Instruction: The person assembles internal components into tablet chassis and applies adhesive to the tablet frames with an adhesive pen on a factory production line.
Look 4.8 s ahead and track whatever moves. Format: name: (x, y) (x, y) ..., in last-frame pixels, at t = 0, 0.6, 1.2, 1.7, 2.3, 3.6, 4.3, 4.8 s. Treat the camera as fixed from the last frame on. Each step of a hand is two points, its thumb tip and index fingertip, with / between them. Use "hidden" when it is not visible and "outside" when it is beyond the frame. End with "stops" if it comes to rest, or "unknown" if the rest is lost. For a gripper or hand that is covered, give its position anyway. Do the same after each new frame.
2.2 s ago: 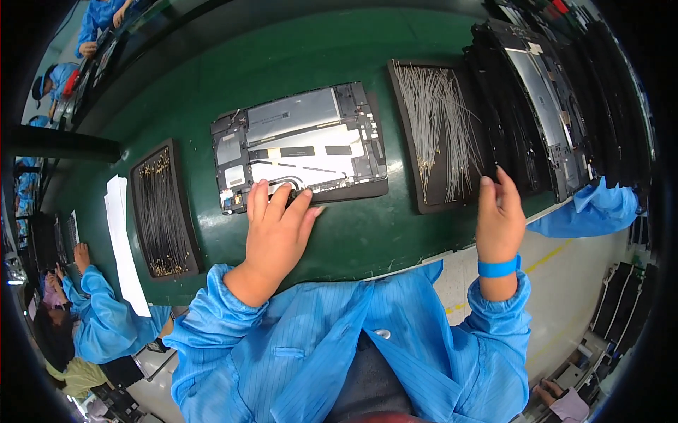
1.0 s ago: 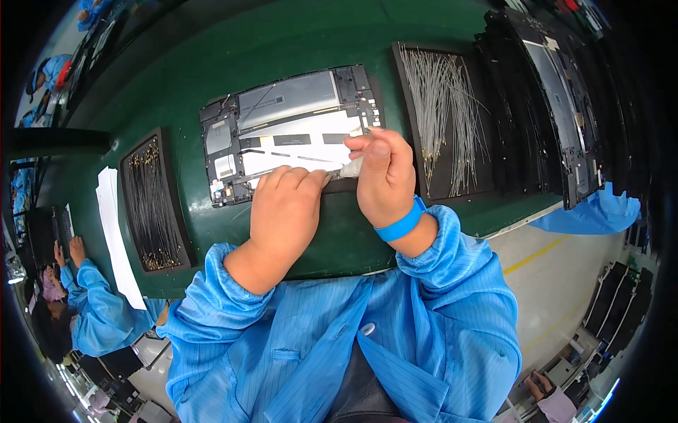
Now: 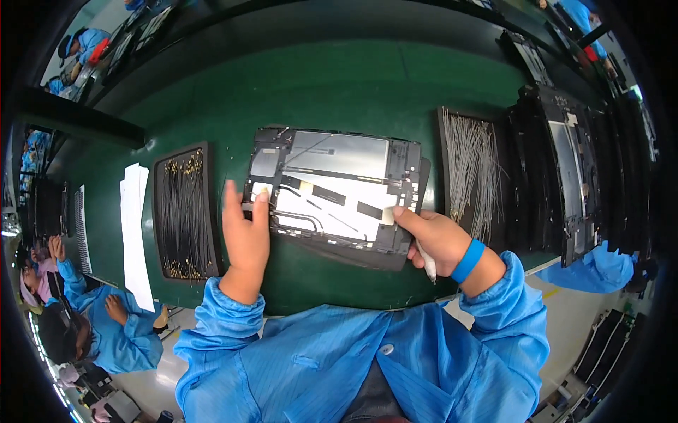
tablet chassis on foam pad: (335, 190) (268, 45) (268, 45) (268, 45) (268, 45) (268, 45) hidden hidden
black and silver tablet chassis: (572, 174) (572, 174) (556, 167) (412, 153) (346, 193) stops
white adhesive pen: (428, 262) (521, 269) (582, 270) hidden hidden (381, 300) (348, 244) (339, 248)
thin black cable: hidden hidden hidden hidden hidden (329, 263) (323, 252) (323, 251)
left hand: (261, 198)/(232, 187) (231, 181)/(232, 178) (484, 228)/(480, 221) (355, 208)/(381, 177) (202, 183)/(193, 177) (314, 272)/(319, 259) (312, 264)/(315, 251) (311, 267)/(315, 251)
right hand: (400, 203)/(396, 225) (489, 178)/(500, 157) (605, 224)/(594, 227) (427, 285)/(427, 243) (338, 285)/(334, 263) (338, 261)/(331, 267) (363, 229)/(363, 208) (341, 241)/(340, 232)

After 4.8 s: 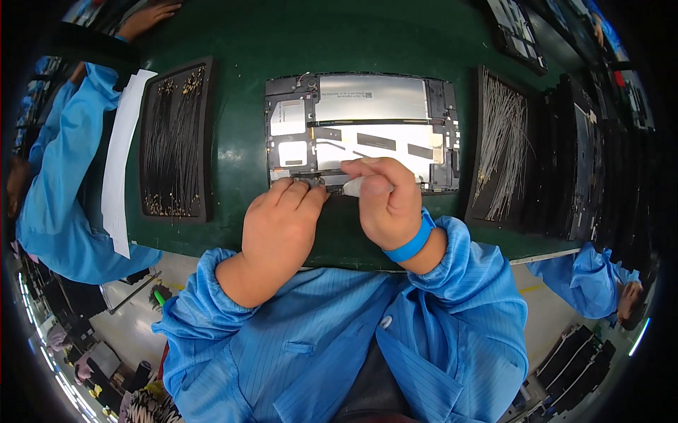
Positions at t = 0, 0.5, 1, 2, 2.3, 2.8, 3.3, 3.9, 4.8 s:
white adhesive pen: (353, 187) (352, 175) (356, 177) hidden hidden hidden (508, 239) (473, 277) (431, 194)
thin black cable: (328, 191) (298, 196) (309, 199) hidden hidden hidden hidden hidden hidden
thin gray cable: hidden hidden hidden hidden hidden hidden hidden (492, 203) (385, 181)
left hand: (312, 209)/(320, 191) (276, 204)/(287, 215) (318, 231)/(326, 229) (300, 207)/(309, 214) (267, 185)/(290, 203) (265, 171)/(282, 191) (366, 243)/(368, 221) (360, 237)/(358, 218) (366, 189)/(378, 177)
right hand: (357, 179)/(355, 170) (365, 142)/(361, 135) (370, 128)/(359, 120) (299, 173)/(303, 163) (484, 156)/(484, 152) (511, 195)/(515, 187) (503, 224)/(510, 215) (488, 231)/(474, 233) (461, 168)/(450, 155)

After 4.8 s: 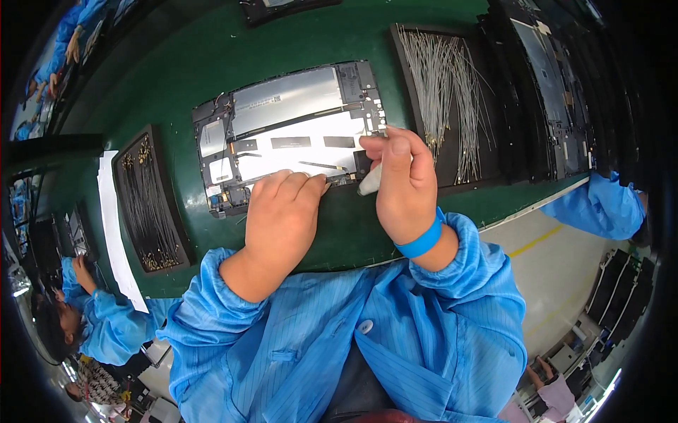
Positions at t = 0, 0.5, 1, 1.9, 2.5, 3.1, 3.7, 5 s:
black and silver tablet chassis: (289, 135) (289, 135) (289, 135) (124, 85) (107, 92) stops
black and silver tablet chassis: (286, 6) (286, 6) (286, 6) (286, 6) outside (305, 139) stops
white adhesive pen: (371, 181) (356, 175) hidden hidden (323, 198) (316, 244) (315, 229) (325, 260)
thin black cable: hidden hidden hidden hidden hidden hidden (155, 139) (283, 258)
left hand: (317, 194)/(322, 180) (317, 197)/(323, 182) (276, 191)/(281, 172) (107, 105)/(129, 92) (177, 33)/(181, 39) (187, 133)/(179, 130) (190, 136)/(178, 133) (288, 274)/(273, 249)
right hand: (391, 144)/(382, 133) (377, 166)/(374, 144) (358, 140)/(354, 138) (208, 149)/(240, 139) (303, 203)/(303, 184) (299, 256)/(293, 235) (297, 237)/(294, 217) (291, 249)/(286, 242)

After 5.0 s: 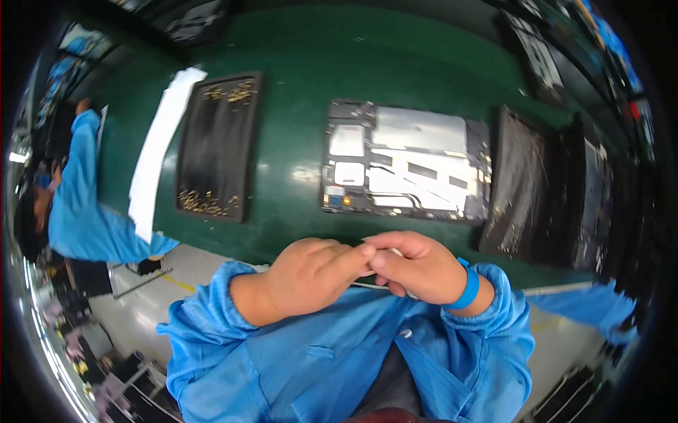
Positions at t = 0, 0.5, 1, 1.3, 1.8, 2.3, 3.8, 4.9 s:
white adhesive pen: (400, 270) (413, 247) (410, 208) (408, 207) (399, 209) (408, 203) (403, 199) hidden
thin black cable: (366, 254) (383, 229) (305, 195) (301, 192) (301, 197) (298, 204) (311, 205) (362, 216)
left hand: (360, 270)/(371, 242) (370, 235)/(376, 222) (371, 219)/(379, 207) (370, 219)/(378, 207) (368, 220)/(376, 209) (370, 219)/(378, 206) (304, 196)/(312, 203) (353, 220)/(358, 226)
right hand: (380, 249)/(366, 241) (399, 221)/(399, 199) (432, 197)/(436, 179) (426, 199)/(430, 183) (405, 199)/(406, 194) (427, 184)/(423, 177) (420, 171)/(415, 163) (360, 185)/(361, 183)

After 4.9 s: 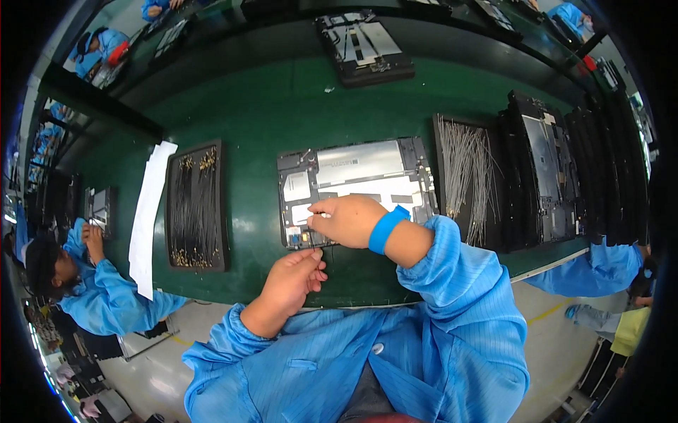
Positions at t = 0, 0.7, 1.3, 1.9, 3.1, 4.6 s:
thin gray cable: hidden hidden (498, 206) (481, 215) (331, 162) (327, 163)
left hand: (316, 253)/(324, 257) (292, 227)/(308, 241) (344, 263)/(336, 246) (367, 288)/(376, 266) (371, 234)/(378, 226) (371, 234)/(377, 227)
right hand: (312, 221)/(316, 219) (475, 230)/(486, 224) (502, 232)/(505, 238) (488, 239)/(488, 249) (445, 201)/(439, 189) (426, 201)/(419, 197)

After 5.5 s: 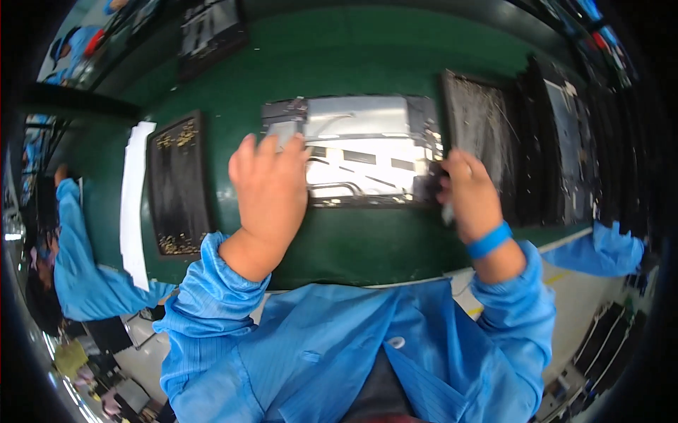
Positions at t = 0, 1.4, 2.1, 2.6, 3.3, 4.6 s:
black and silver tablet chassis: (353, 151) (167, 55) (190, 37) (190, 37) (190, 37) hidden
tablet chassis on foam pad: (567, 143) (567, 143) (567, 143) (561, 135) (542, 92) (339, 143)
white adhesive pen: (448, 211) (346, 208) (537, 266) (566, 249) (524, 197) (341, 252)
left hand: (303, 157)/(287, 135) (133, 79)/(136, 73) (192, 81)/(201, 87) (275, 130)/(268, 131) (549, 114)/(553, 132) (189, 178)/(185, 181)
right hand: (450, 159)/(445, 157) (312, 154)/(321, 158) (581, 224)/(562, 231) (583, 189)/(568, 202) (548, 139)/(514, 152) (299, 195)/(299, 191)

